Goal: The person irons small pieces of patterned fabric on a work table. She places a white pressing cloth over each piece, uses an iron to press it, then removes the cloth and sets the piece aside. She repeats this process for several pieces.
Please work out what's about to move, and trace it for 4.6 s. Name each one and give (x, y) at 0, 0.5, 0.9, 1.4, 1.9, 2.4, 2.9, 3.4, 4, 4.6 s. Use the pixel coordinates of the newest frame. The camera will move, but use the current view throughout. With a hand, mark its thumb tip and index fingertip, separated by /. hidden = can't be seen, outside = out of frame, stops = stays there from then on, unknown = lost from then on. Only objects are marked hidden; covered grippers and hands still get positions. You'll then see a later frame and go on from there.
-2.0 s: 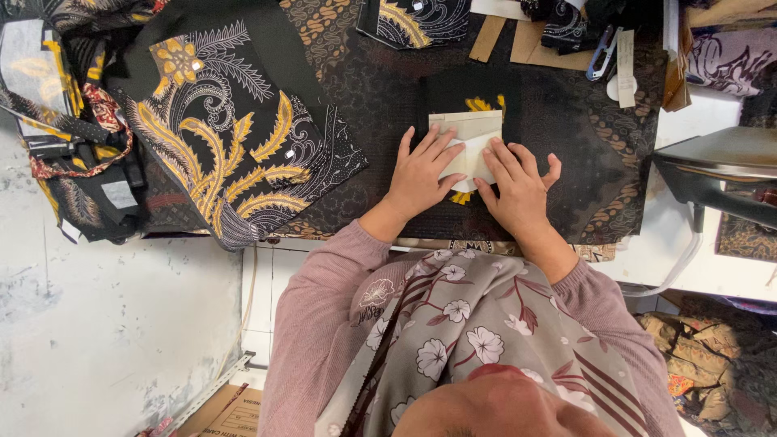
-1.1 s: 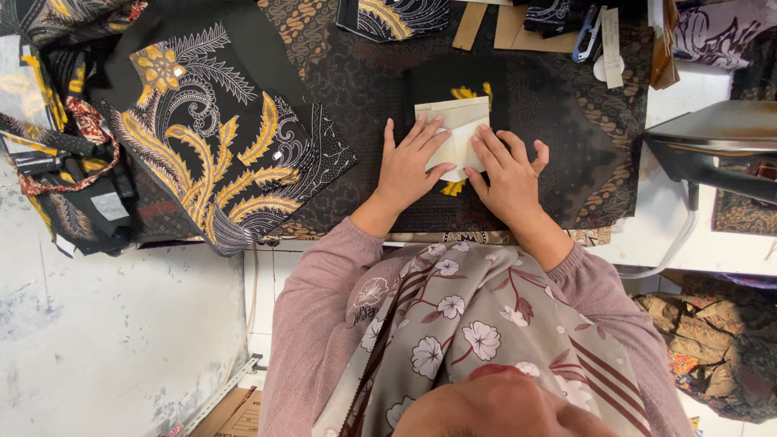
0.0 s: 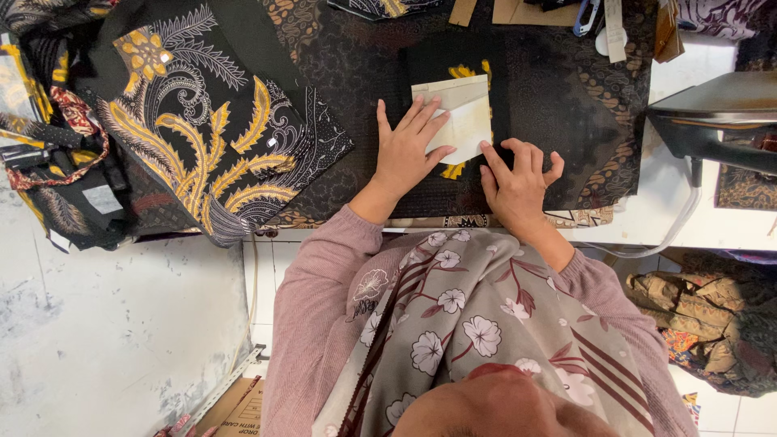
clothes iron: (720, 120) (720, 120) (720, 120) (720, 120) (720, 120) (720, 120) (600, 59) (529, 85) (521, 84) (512, 75)
cream pocket-shaped pressing template: (454, 118) (452, 113) (451, 102) (450, 102) (459, 102) (452, 107) (455, 103) (457, 110) (458, 107) (460, 117)
left hand: (454, 149)/(445, 114) (462, 152)/(466, 110) (462, 153)/(470, 85) (463, 152)/(470, 86) (465, 147)/(469, 70) (456, 151)/(459, 73) (459, 145)/(463, 67) (473, 112)/(459, 70) (436, 36)/(437, 27) (442, 78)/(441, 52)
right hand: (485, 166)/(484, 144) (486, 162)/(483, 143) (484, 162)/(482, 142) (482, 157)/(485, 144) (479, 39)/(486, 24) (731, 142)/outside (584, 44)/(638, 28) (483, 50)/(532, 29) (473, 55)/(516, 35) (465, 44)/(511, 21)

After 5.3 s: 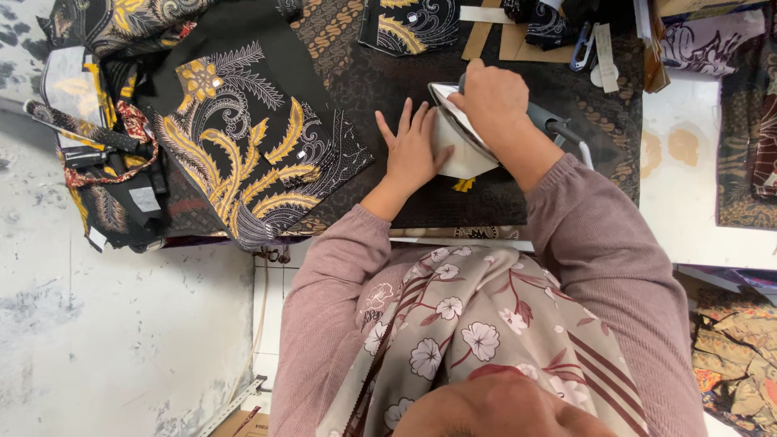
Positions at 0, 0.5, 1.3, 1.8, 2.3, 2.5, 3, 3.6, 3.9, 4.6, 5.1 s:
clothes iron: (492, 121) (583, 109) (741, 114) stops
cream pocket-shaped pressing template: (463, 143) (463, 143) (463, 143) (459, 136) (455, 140) (457, 142) (460, 136) (466, 127) (464, 123) (458, 119) (455, 119)
small black and yellow batik pocket piece: (464, 146) (464, 146) (464, 146) (462, 136) (462, 134) (468, 134) (501, 79) (466, 132) (462, 127) stops
left hand: (449, 148)/(431, 110) (452, 145)/(432, 105) (451, 144)/(430, 106) (446, 141)/(437, 116) (441, 129)/(444, 125) (446, 104)/(443, 82) (491, 143)/(497, 123) (468, 96)/(472, 76) (479, 137)/(482, 107) (490, 140)/(491, 106) (486, 150)/(506, 116)
right hand: (450, 99)/(479, 82) (569, 71)/(605, 60) (520, 80)/(531, 62) (455, 84)/(451, 79) (464, 140)/(459, 116) (465, 141)/(462, 115) (516, 114)/(525, 89) (487, 162)/(480, 153) (491, 168)/(483, 155) (514, 124)/(519, 114) (560, 130)/(573, 112)

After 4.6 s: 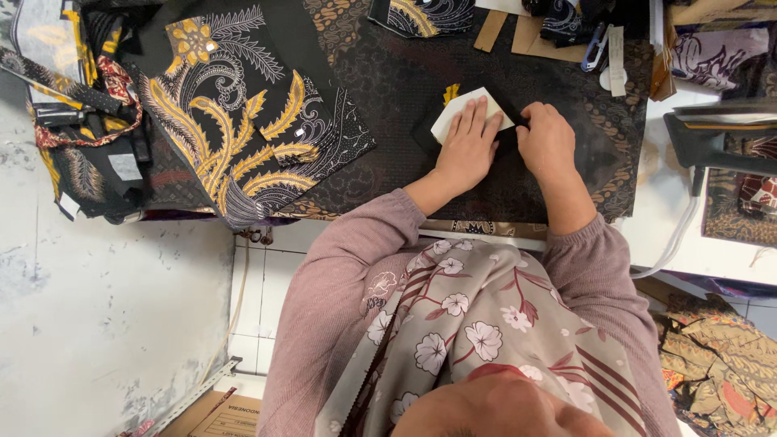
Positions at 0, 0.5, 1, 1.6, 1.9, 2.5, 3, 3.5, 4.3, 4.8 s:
clothes iron: (728, 134) (728, 134) (754, 132) (565, 144) (560, 149) (527, 115) (531, 130) (539, 139) (523, 119) (512, 129)
small black and yellow batik pocket piece: (467, 125) (467, 124) (470, 122) (471, 121) (476, 138) (467, 134) (464, 136) (472, 135) (469, 138) (461, 142)
left hand: (495, 142)/(500, 108) (489, 152)/(512, 119) (498, 144)/(511, 118) (498, 135)/(506, 108) (462, 99)/(491, 81) (459, 87)/(448, 75) (473, 78)/(468, 77) (475, 102)/(479, 89) (447, 114)/(451, 93) (440, 109)/(438, 104)
right hand: (521, 128)/(526, 119) (567, 139)/(582, 122) outside (527, 107)/(562, 103) (522, 114)/(555, 113) (491, 80)/(520, 72) (496, 97)/(526, 90) (506, 104)/(537, 102) (486, 89)/(511, 83) (474, 105)/(500, 94)

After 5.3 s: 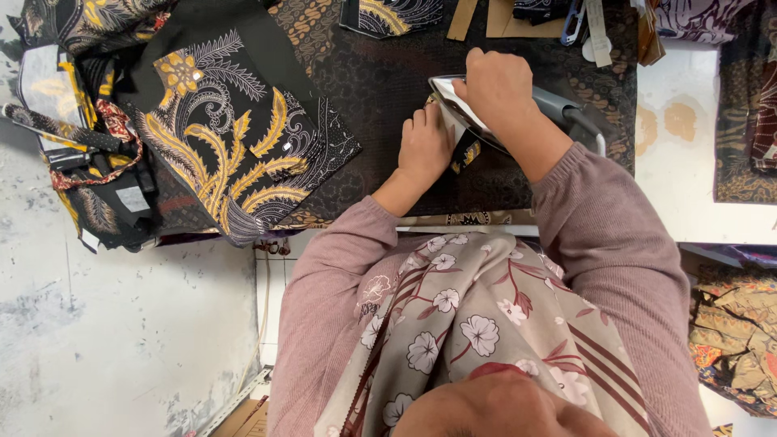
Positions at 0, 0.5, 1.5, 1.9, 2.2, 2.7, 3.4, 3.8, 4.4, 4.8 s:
clothes iron: (498, 112) (479, 112) (621, 73) (756, 50) (759, 76) (759, 76) (759, 76) (759, 76) (584, 113) (513, 150)
cream pocket-shaped pressing template: (452, 129) (452, 129) (452, 129) (452, 129) (452, 129) (445, 103) (433, 105) (427, 112) (427, 112) (428, 122)
small black and yellow batik pocket piece: (454, 134) (445, 142) (465, 113) (465, 113) (465, 113) (445, 100) (439, 108) (436, 114) (436, 115) (433, 123)
left hand: (450, 129)/(438, 115) (437, 155)/(436, 132) (407, 136)/(424, 119) (406, 137)/(423, 119) (409, 138)/(424, 120) (427, 152)/(424, 131) (429, 144)/(441, 134) (431, 145)/(462, 138) (430, 143)/(461, 137) (425, 143)/(447, 118)
right hand: (453, 86)/(480, 75) (434, 100)/(454, 85) (631, 38)/(661, 39) outside (564, 122)/(591, 90) (479, 136)/(473, 122) (470, 136)/(477, 126) (563, 97)/(574, 83) (568, 130)/(612, 118) (477, 153)/(502, 137)

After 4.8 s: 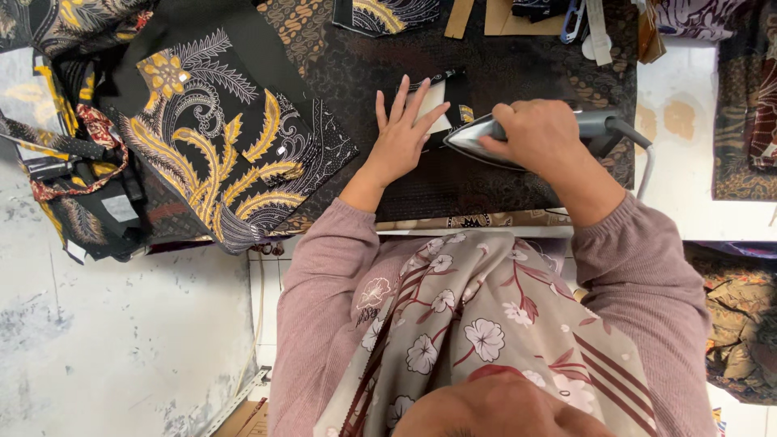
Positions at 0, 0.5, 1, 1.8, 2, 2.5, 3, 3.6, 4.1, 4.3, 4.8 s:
clothes iron: (520, 136) (468, 139) (509, 134) (715, 57) (757, 63) (698, 75) stops
cream pocket-shaped pressing template: (430, 107) (430, 107) (430, 107) (430, 107) (430, 107) (452, 98) (458, 121) (470, 144) (460, 172) (456, 183) (445, 127)
small black and yellow batik pocket piece: (435, 109) (435, 109) (435, 109) (435, 109) (435, 109) (456, 97) (459, 124) (477, 146) (461, 176) (460, 160) (426, 112)
left hand: (425, 131)/(448, 103) (400, 119)/(400, 87) (412, 148)/(387, 105) (411, 139)/(389, 98) (402, 127)/(386, 96) (423, 92)/(422, 68) (459, 120)/(451, 114) (463, 158)/(454, 146) (467, 180)/(466, 181) (456, 146)/(449, 145) (479, 162)/(473, 144)
right hand: (479, 140)/(506, 123) (420, 161)/(437, 140) (469, 138)/(497, 121) (776, 32)/(769, 40) outside (514, 119)/(530, 90) (512, 129)/(523, 108) (491, 143)/(484, 134) (480, 183)/(474, 174) (469, 180)/(469, 178) (468, 116)/(467, 110)

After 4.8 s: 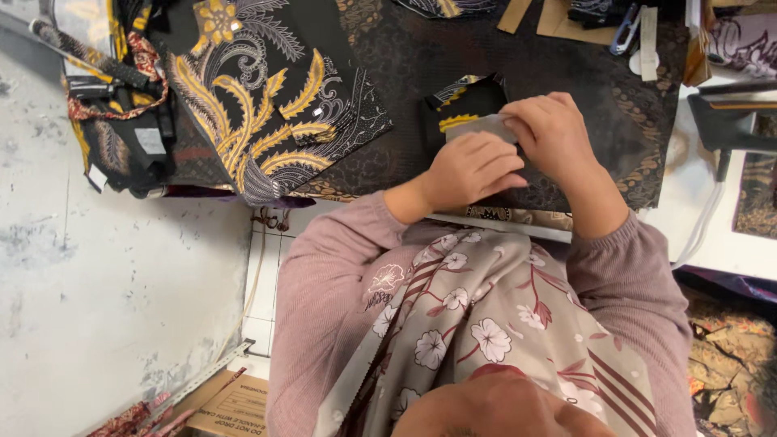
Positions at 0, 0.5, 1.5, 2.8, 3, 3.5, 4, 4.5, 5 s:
cream pocket-shaped pressing template: (483, 131) (570, 36) (579, 4) stops
small black and yellow batik pocket piece: (467, 113) (474, 116) (474, 120) (391, 142) (309, 101) (287, 93) (294, 92) stops
left hand: (514, 168)/(512, 149) (483, 151)/(489, 126) (451, 148)/(430, 111) (349, 138)/(348, 117) (284, 107)/(241, 73) (270, 107)/(226, 85) (275, 105)/(231, 82) (261, 93)/(245, 74) (437, 21)/outside
right hand: (508, 124)/(508, 118) (618, 52)/(642, 26) (500, 156)/(512, 139) (418, 102)/(411, 93) (333, 74)/(308, 42) (303, 81)/(286, 58) (328, 113)/(316, 107) (432, 109)/(415, 80) (554, 105)/(579, 75)

